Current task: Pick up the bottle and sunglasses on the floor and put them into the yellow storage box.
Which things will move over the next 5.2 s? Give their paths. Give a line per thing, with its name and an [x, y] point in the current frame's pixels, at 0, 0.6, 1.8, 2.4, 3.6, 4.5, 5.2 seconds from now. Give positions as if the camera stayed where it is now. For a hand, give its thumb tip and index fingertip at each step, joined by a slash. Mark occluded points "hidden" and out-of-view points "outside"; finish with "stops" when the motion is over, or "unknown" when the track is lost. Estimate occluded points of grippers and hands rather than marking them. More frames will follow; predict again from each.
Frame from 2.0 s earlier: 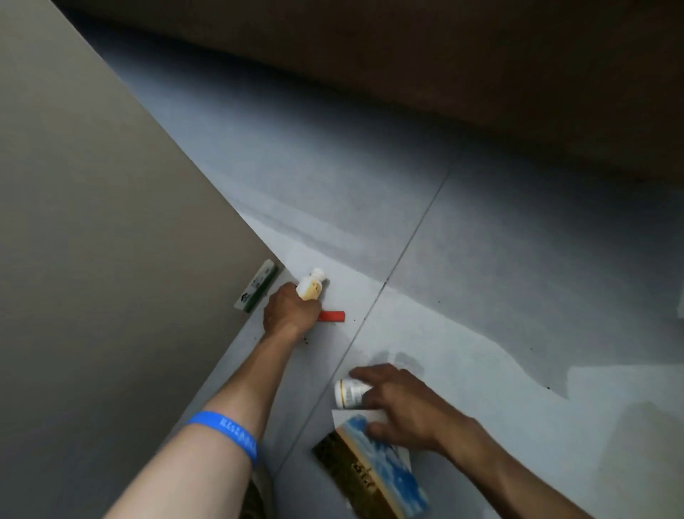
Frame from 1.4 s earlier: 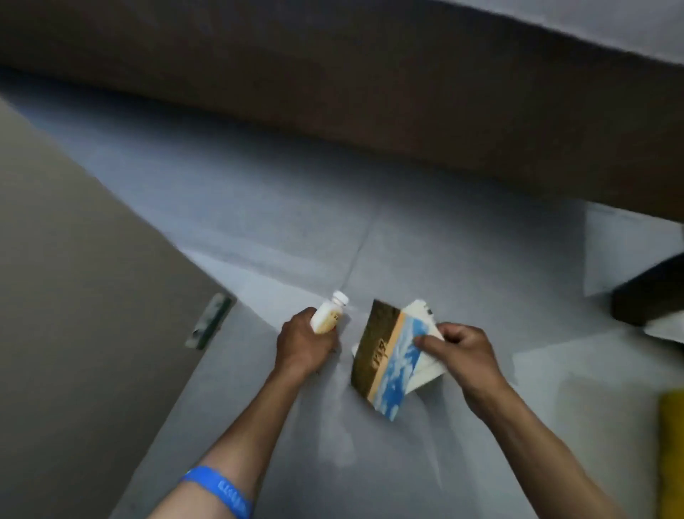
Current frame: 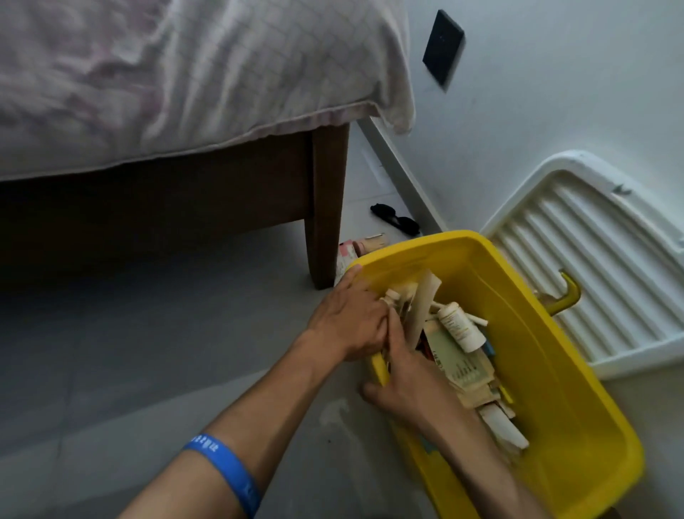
yellow storage box: [497, 385] [323, 395] [162, 368] stops
white ribbed lid with yellow handle: [593, 273] [593, 273] [419, 346] [430, 310] [439, 399] [422, 392] [422, 392]
dark green bottle with gold cap: hidden [392, 276] [392, 276] [392, 276] [392, 276] [392, 276] [294, 294]
left hand: [394, 310]/[382, 323] [235, 317]/[233, 311] [337, 313]/[333, 276] [330, 293]/[327, 281] [315, 298]/[315, 274] [351, 294]/[329, 253] [217, 259]/[198, 232]
right hand: [361, 380]/[390, 300] [223, 503]/[186, 452] [338, 316]/[347, 295] [524, 273]/[511, 262] [416, 372]/[412, 367] [381, 321]/[386, 285] [289, 313]/[291, 260]

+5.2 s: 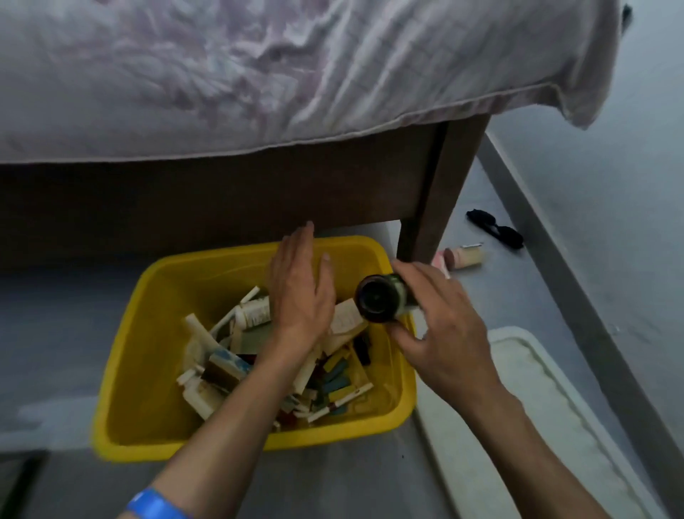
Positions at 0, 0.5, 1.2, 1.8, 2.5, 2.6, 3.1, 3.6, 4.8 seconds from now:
dark green bottle with gold cap: [387, 296] [320, 300] stops
pink and white packet: [439, 264] [436, 269] [433, 273] [467, 241] [358, 324] [342, 336] stops
toothpick jar with pink lid: [464, 257] [464, 257] [475, 289] [520, 281] [380, 286] [359, 287] stops
small white bottle with yellow label: hidden hidden [418, 172] [418, 172] [418, 172] [418, 172] [418, 172] [418, 172] [463, 185]
left hand: [322, 252]/[306, 223] [470, 297]/[468, 252] [453, 325]/[458, 289] [466, 255]/[466, 260] [432, 274]/[427, 253] [475, 273]/[474, 226] [482, 264]/[489, 219] [477, 224]/[461, 195] [498, 205]/[476, 195]
right hand: [390, 318]/[400, 262] [477, 297]/[483, 266] [473, 289]/[481, 275] [510, 270]/[530, 251] [445, 253]/[435, 239] [469, 252]/[464, 238] [461, 279]/[483, 243] [463, 282]/[474, 249] [466, 277]/[472, 255]

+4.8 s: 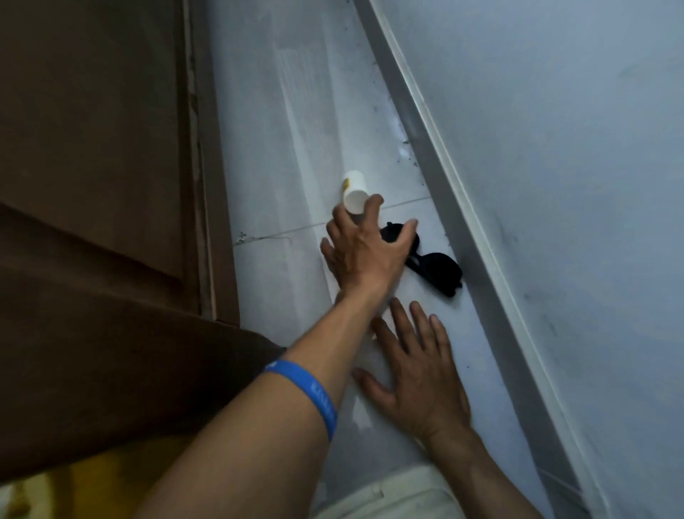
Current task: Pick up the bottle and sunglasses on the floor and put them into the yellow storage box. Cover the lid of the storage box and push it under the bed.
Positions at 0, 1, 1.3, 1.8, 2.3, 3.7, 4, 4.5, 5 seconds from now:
white ribbed lid with yellow handle: [395, 500] [395, 500] [395, 500] [395, 500] [395, 500] [395, 500] outside [314, 515] [81, 479]
small white bottle with yellow label: [355, 192] hidden hidden hidden hidden outside outside outside hidden
black sunglasses: [423, 262] [423, 262] [430, 290] [398, 374] outside outside outside outside hidden
left hand: [413, 223]/[381, 204] [397, 271]/[435, 228] [409, 276]/[418, 273] [360, 369]/[380, 337] outside outside outside outside outside
right hand: [358, 366]/[378, 311] [360, 361]/[380, 310] [359, 363]/[380, 310] [361, 371]/[370, 323] outside outside outside unknown

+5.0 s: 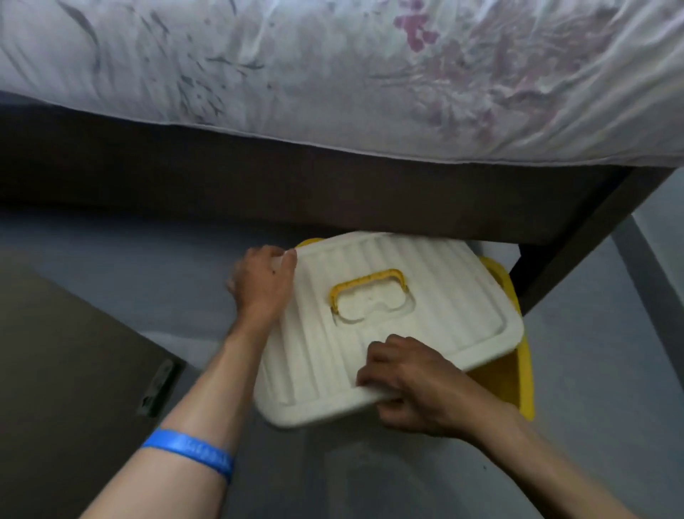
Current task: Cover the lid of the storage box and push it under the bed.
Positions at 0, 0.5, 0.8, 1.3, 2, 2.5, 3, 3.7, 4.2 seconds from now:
yellow storage box: [502, 375] [502, 375] [502, 375] [502, 375] [502, 375] [502, 375] [502, 375] [383, 348] [394, 278]
white ribbed lid with yellow handle: [383, 321] [406, 333] [398, 335] [376, 333] [378, 331] [416, 336] [417, 337] [404, 295] [406, 264]
left hand: [289, 249]/[286, 257] [349, 285]/[344, 264] [372, 290]/[375, 272] [446, 331]/[435, 290] [424, 308]/[413, 291] [281, 274]/[280, 300] [287, 292]/[282, 294] [290, 287]/[295, 272] [307, 225]/[318, 232]
right hand: [375, 403]/[356, 380] [349, 401]/[339, 383] [423, 335]/[408, 327] [509, 326]/[508, 346] [471, 326]/[483, 305] [363, 318]/[358, 301] [363, 323]/[359, 301] [520, 330]/[528, 299] [510, 246]/[512, 239]

